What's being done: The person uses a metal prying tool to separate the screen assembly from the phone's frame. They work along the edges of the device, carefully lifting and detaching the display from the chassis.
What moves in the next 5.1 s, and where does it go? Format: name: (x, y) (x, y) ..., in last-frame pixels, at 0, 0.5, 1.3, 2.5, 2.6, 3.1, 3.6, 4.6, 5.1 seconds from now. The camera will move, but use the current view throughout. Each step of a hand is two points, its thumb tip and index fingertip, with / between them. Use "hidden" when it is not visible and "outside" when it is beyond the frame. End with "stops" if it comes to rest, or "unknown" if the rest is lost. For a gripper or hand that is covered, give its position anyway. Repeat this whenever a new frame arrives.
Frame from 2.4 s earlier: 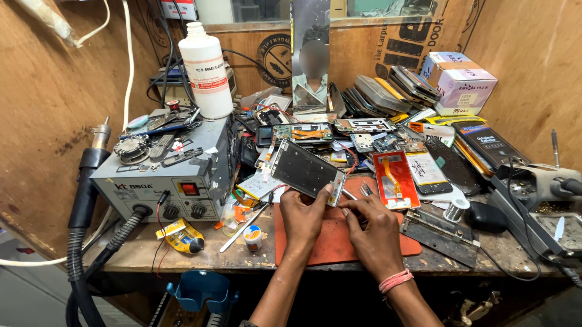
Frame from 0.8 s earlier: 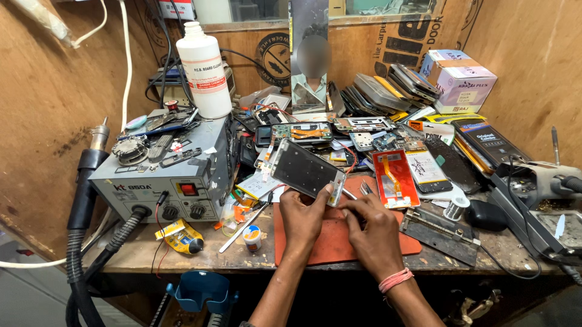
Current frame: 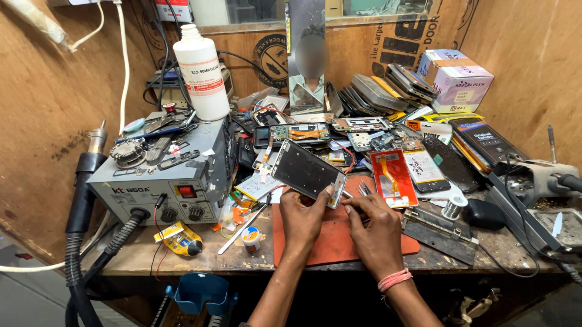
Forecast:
black phone screen frame with silver edges: (308, 173) (311, 173) (306, 173) (320, 181) stops
small thin metal prying tool: (344, 203) (347, 202) (349, 199) (351, 200) (352, 199) (355, 201) (348, 202) (352, 202) (356, 196)
right hand: (349, 209)/(345, 200) (351, 207)/(349, 201) (352, 205)/(352, 201) (354, 204)/(356, 200) (353, 205)/(354, 201) (358, 204)/(358, 201) (352, 207)/(350, 205) (353, 206)/(352, 205) (358, 199)/(357, 197)

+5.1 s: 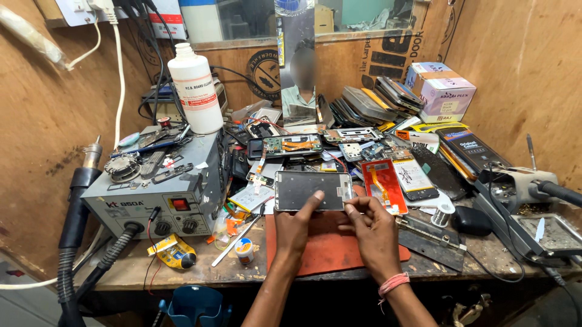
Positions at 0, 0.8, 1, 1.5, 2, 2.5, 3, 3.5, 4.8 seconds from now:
black phone screen frame with silver edges: (313, 191) (318, 219) (310, 201) (319, 201) (321, 201) (320, 204) (321, 203) (316, 207) (311, 203)
left hand: (318, 194)/(319, 196) (324, 210)/(317, 203) (309, 191)/(304, 187) (316, 202)/(312, 190) (321, 207)/(314, 193) (320, 209)/(316, 198) (320, 209)/(314, 194) (315, 208)/(310, 196) (309, 204)/(305, 197)

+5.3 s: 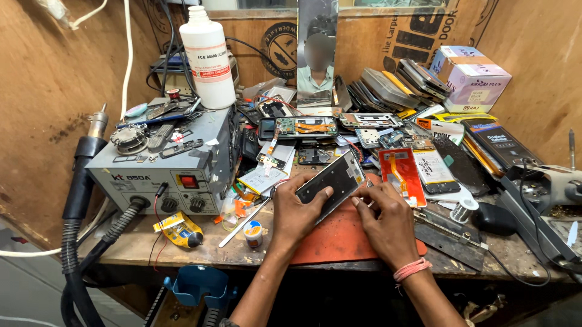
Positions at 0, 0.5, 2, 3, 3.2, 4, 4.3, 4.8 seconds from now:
small thin metal prying tool: (352, 196) (353, 195) (354, 167) (342, 168) stops
left hand: (328, 189)/(323, 182) (328, 189)/(323, 182) (341, 178)/(339, 173) (335, 176)/(333, 173) stops
right hand: (356, 201)/(357, 195) (356, 199)/(359, 194) (355, 168)/(357, 161) (344, 171)/(344, 165) stops

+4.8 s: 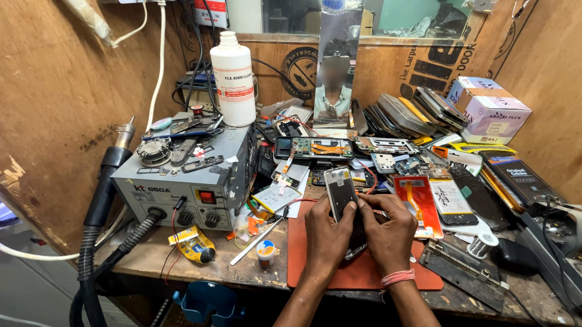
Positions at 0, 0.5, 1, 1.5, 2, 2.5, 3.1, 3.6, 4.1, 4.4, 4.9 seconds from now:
small thin metal prying tool: (358, 197) (362, 199) (362, 202) (360, 213) (363, 213) (363, 194) (362, 192) (366, 221) (372, 227) (381, 216) (377, 213)
left hand: (351, 203)/(350, 199) (354, 204)/(353, 199) (354, 204)/(354, 199) (351, 202)/(348, 203) (352, 203)/(349, 204) (354, 203)/(356, 196) (355, 203)/(355, 196) (354, 203)/(352, 200) (357, 207)/(343, 193) (353, 210)/(346, 185) (358, 215)/(355, 195)
right hand: (362, 201)/(361, 193) (366, 202)/(365, 196) (365, 207)/(364, 200) (366, 220)/(367, 213) (368, 217)/(369, 209) (371, 198)/(368, 188) (369, 197)/(365, 187) (376, 227)/(369, 218) (380, 234)/(380, 226) (385, 219)/(387, 211) (379, 217)/(381, 209)

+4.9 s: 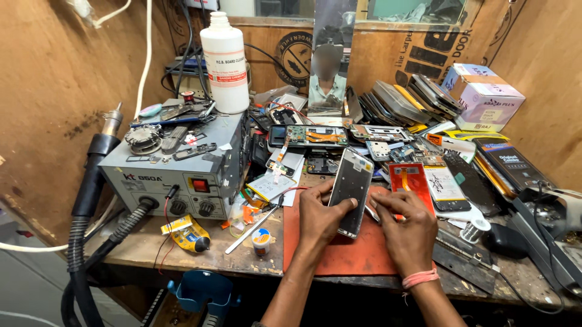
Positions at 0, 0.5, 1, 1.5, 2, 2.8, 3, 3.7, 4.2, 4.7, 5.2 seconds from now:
black phone screen frame with silver edges: (350, 192) (346, 193) (346, 193) (346, 195) (347, 194) (348, 194) (343, 186) (339, 185) (343, 185) (338, 183) (337, 183)
small thin metal prying tool: (372, 199) (362, 214) (361, 212) (356, 231) (357, 229) (355, 238) (360, 229) (366, 220) (362, 221) (357, 221) (355, 222)
left hand: (353, 201)/(351, 182) (348, 202)/(346, 181) (347, 202)/(348, 183) (347, 201)/(347, 185) (347, 201)/(346, 182) (349, 202)/(347, 185) (347, 193)/(342, 182) (345, 190)/(342, 176) (348, 190)/(344, 175) (344, 189)/(340, 175) (344, 189)/(338, 172)
right hand: (375, 203)/(376, 195) (367, 220)/(364, 213) (367, 219)/(366, 213) (364, 237)/(360, 228) (361, 234)/(362, 226) (359, 241)/(359, 236) (366, 233)/(365, 227) (373, 223)/(372, 220) (367, 222)/(368, 220) (361, 222)/(363, 218) (358, 226)/(358, 228)

